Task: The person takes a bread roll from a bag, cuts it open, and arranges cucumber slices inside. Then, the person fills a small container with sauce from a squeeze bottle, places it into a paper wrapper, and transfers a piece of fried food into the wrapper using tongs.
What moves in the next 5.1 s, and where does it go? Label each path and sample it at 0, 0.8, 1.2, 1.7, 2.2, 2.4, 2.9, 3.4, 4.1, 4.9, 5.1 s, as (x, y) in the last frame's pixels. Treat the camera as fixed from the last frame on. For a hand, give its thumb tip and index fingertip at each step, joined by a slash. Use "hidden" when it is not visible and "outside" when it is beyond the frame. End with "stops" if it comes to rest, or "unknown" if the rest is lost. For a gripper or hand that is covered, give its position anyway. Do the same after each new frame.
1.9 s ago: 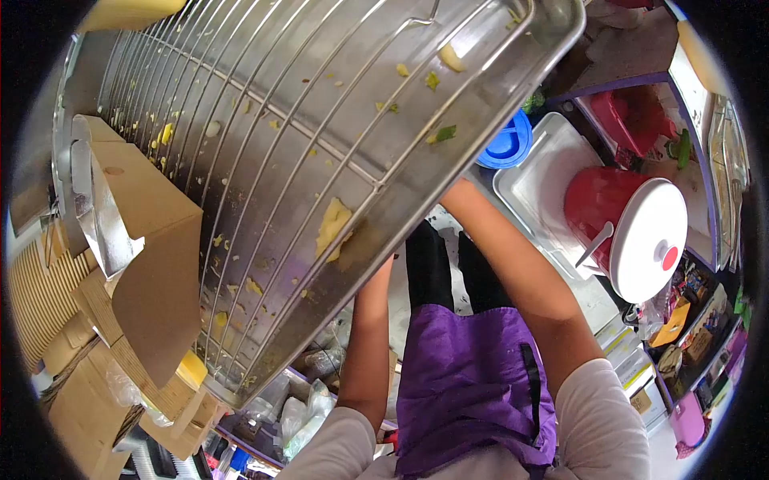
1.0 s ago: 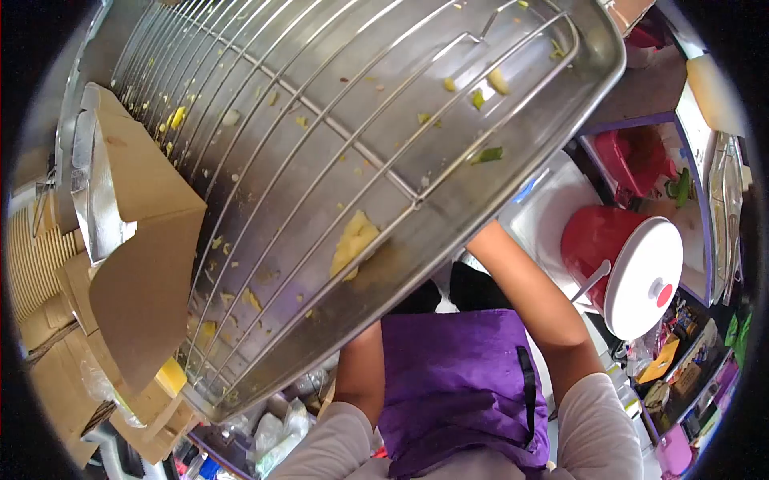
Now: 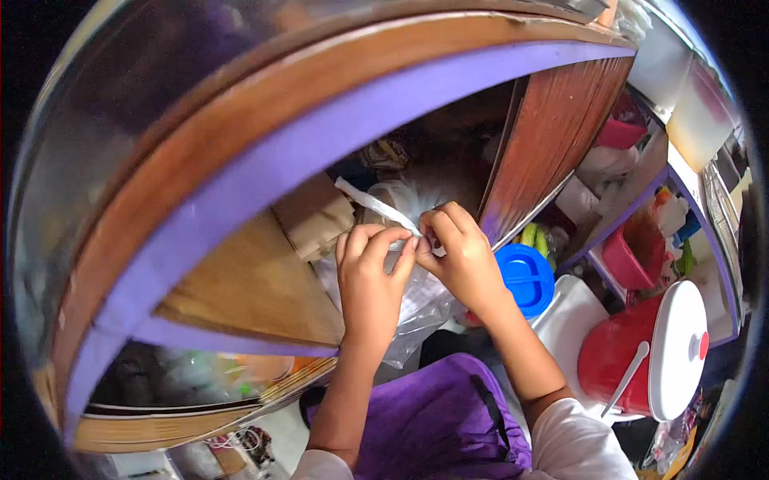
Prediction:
clear plastic bag: (406, 222) (420, 237) (424, 235) (422, 249) (428, 236) (437, 233) (430, 233) (404, 245) (416, 262) (423, 259) (422, 264)
left hand: (413, 247)/(405, 236) (429, 260)/(408, 257) (421, 245)/(413, 250) (424, 249)/(414, 252) (423, 246)/(421, 240) (430, 249)/(433, 237) (412, 234)/(384, 215) (379, 296)/(369, 298) (403, 317)/(397, 294) (398, 296)/(393, 278) (412, 351)/(413, 345)
right hand: (420, 242)/(428, 228) (435, 269)/(440, 256) (443, 263)/(448, 252) (443, 268)/(445, 254) (445, 263)/(449, 252) (452, 262)/(454, 255) (491, 281)/(477, 276) (447, 194)/(438, 178) (450, 308)/(430, 299) (471, 291)/(472, 248) (443, 330)/(430, 310)

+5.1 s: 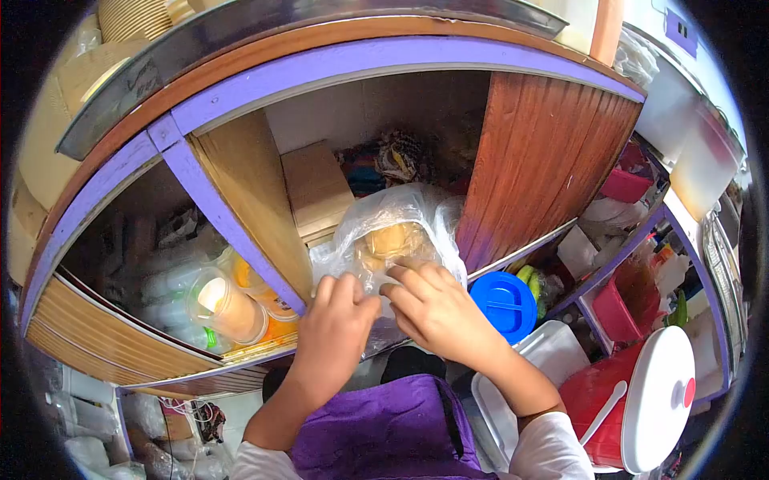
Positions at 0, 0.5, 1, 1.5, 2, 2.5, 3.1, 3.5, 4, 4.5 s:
clear plastic bag: (396, 238) (396, 239) (410, 238) (414, 234) (412, 237) (387, 203) hidden hidden hidden hidden
bread roll: (392, 240) (392, 240) (392, 240) (408, 255) (436, 282) (499, 340) hidden hidden hidden hidden
left hand: (371, 321)/(373, 313) (403, 275)/(381, 249) (359, 264)/(376, 243) (372, 277)/(395, 237) (364, 260)/(389, 216) (353, 265)/(359, 240) unknown
right hand: (404, 306)/(394, 279) (439, 243)/(436, 225) (411, 268)/(415, 262) (386, 253)/(393, 239) (382, 245)/(396, 221) (534, 417)/(498, 299) unknown

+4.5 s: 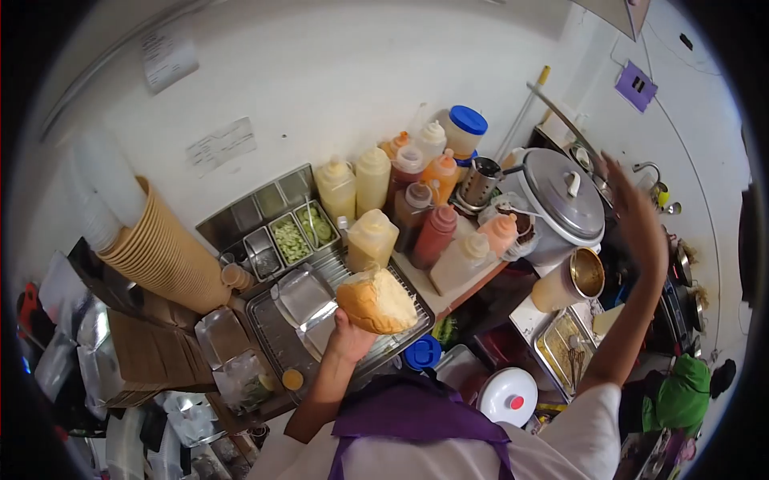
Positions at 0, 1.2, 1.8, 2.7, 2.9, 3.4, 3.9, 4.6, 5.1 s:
bread roll: (376, 302) (318, 247) (330, 254) (352, 276) (326, 290) (292, 303) (308, 293) (332, 332) (328, 336)
long knife: (567, 126) (331, 269) (382, 310) (376, 320) (353, 301) (537, 135) (507, 154) (506, 165) (522, 163)
left hand: (332, 313)/(370, 279) (276, 267)/(306, 222) (288, 272)/(331, 229) (319, 292)/(341, 270) (307, 301)/(324, 274) (260, 294)/(286, 282) (318, 287)/(300, 270) (339, 319)/(328, 307) outside
right hand: (616, 196)/(608, 162) (405, 356)/(383, 319) (411, 359)/(398, 326) (392, 355)/(383, 320) (395, 357)/(379, 323) (589, 228)/(586, 195) (520, 141)/(520, 141) (514, 153)/(512, 152) (551, 318)/(538, 312)

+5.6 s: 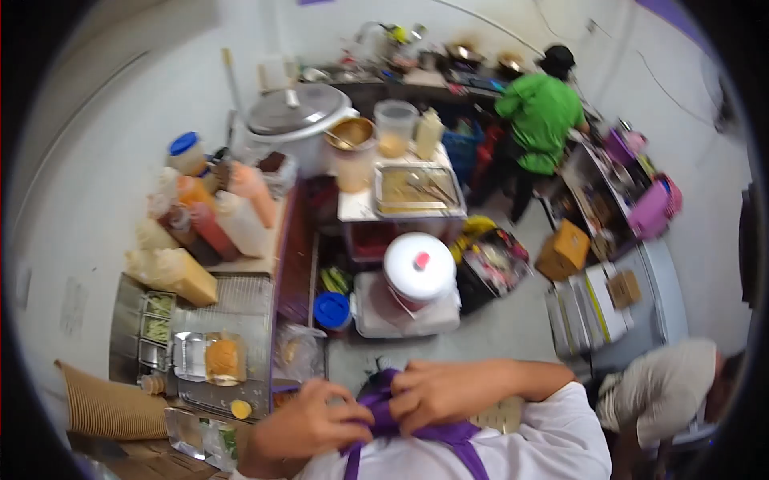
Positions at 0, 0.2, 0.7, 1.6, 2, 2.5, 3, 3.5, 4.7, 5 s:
bread roll: (223, 359) (223, 359) (223, 359) (223, 359) (223, 359) (223, 359) (223, 359) (223, 359) (223, 332) (230, 328)
left hand: (351, 442)/(365, 445) (420, 446)/(432, 436) (545, 377)/(537, 381) (429, 410)/(430, 395) (332, 400)/(328, 401) (305, 391)/(305, 394) (331, 422)/(328, 435) (259, 377)/(269, 375) (202, 327)/(201, 326) (205, 323)/(208, 320)
right hand: (424, 425)/(410, 431) (507, 406)/(500, 413) (572, 431)/(566, 428) (448, 397)/(443, 398) (411, 363)/(408, 358) (344, 327)/(347, 324) (330, 262)/(329, 270) (174, 144)/(178, 154) (236, 312)/(222, 310) (233, 323)/(231, 308)

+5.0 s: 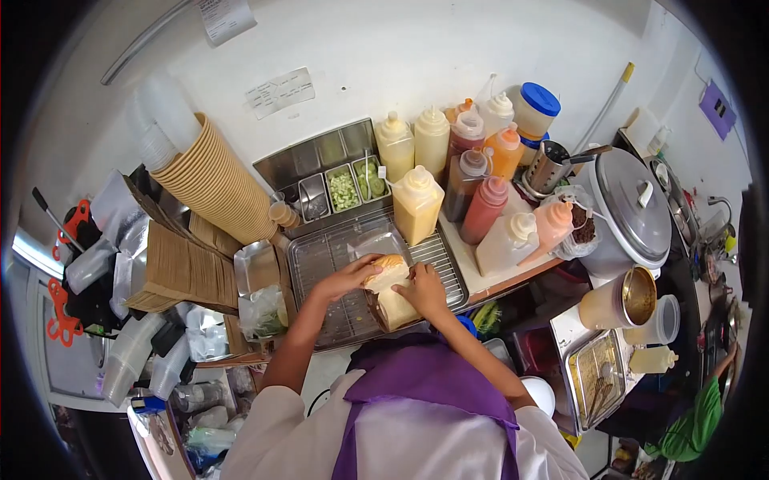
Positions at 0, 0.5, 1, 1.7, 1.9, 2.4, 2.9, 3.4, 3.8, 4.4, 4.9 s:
bread roll: (390, 286) (392, 289) (391, 292) (395, 305) stops
top half of bread roll: hidden (385, 272) (383, 272) (379, 273) (377, 273) (377, 253) (373, 255) (375, 257) (363, 254) stops
left hand: (380, 266)/(386, 259) (381, 267)/(389, 258) (374, 267)/(384, 259) (366, 268)/(379, 257) (364, 268)/(379, 258) (371, 244)/(373, 239) (356, 239)/(354, 232) (369, 233)/(369, 220) (371, 183)/(372, 181) (373, 187)/(374, 180) (365, 181)/(368, 176)
right hand: (397, 288)/(413, 277) (397, 289)/(414, 271) (395, 290)/(406, 280) (396, 291)/(402, 279) (396, 290)/(401, 278) (404, 289)/(397, 277) (406, 292)/(394, 281) (423, 293)/(415, 282) (455, 316)/(449, 311) (473, 337)/(469, 332) (473, 341)/(469, 336)

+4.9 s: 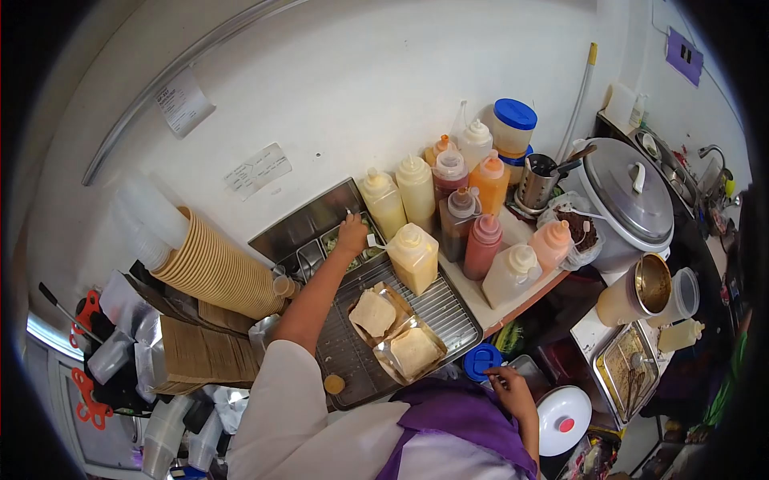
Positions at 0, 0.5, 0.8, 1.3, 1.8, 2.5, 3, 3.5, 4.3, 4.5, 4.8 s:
cucumber slices: hidden (366, 245) (360, 224) (364, 303) (403, 352) (406, 357) (395, 356) (391, 356) (393, 360) stops
small metal utensil: (352, 221) (350, 219) (347, 239) stops
left hand: (360, 239)/(362, 233) (362, 237)/(363, 229) (356, 223)/(352, 217) (358, 302)/(356, 300) (403, 356)/(405, 348) (401, 361)/(401, 350) (390, 359)/(389, 349) (389, 359)/(390, 350) (378, 357)/(376, 353) (377, 354)/(375, 350) (384, 352)/(384, 349)
right hand: (493, 377)/(489, 373) (497, 381)/(493, 375) (489, 379)/(486, 373) (438, 357)/(430, 350) (413, 348)/(414, 342) (420, 347)/(418, 344) (412, 347)/(410, 342) (398, 361)/(401, 350) (408, 343)/(402, 338) (408, 341)/(402, 338) (402, 347)/(399, 343)

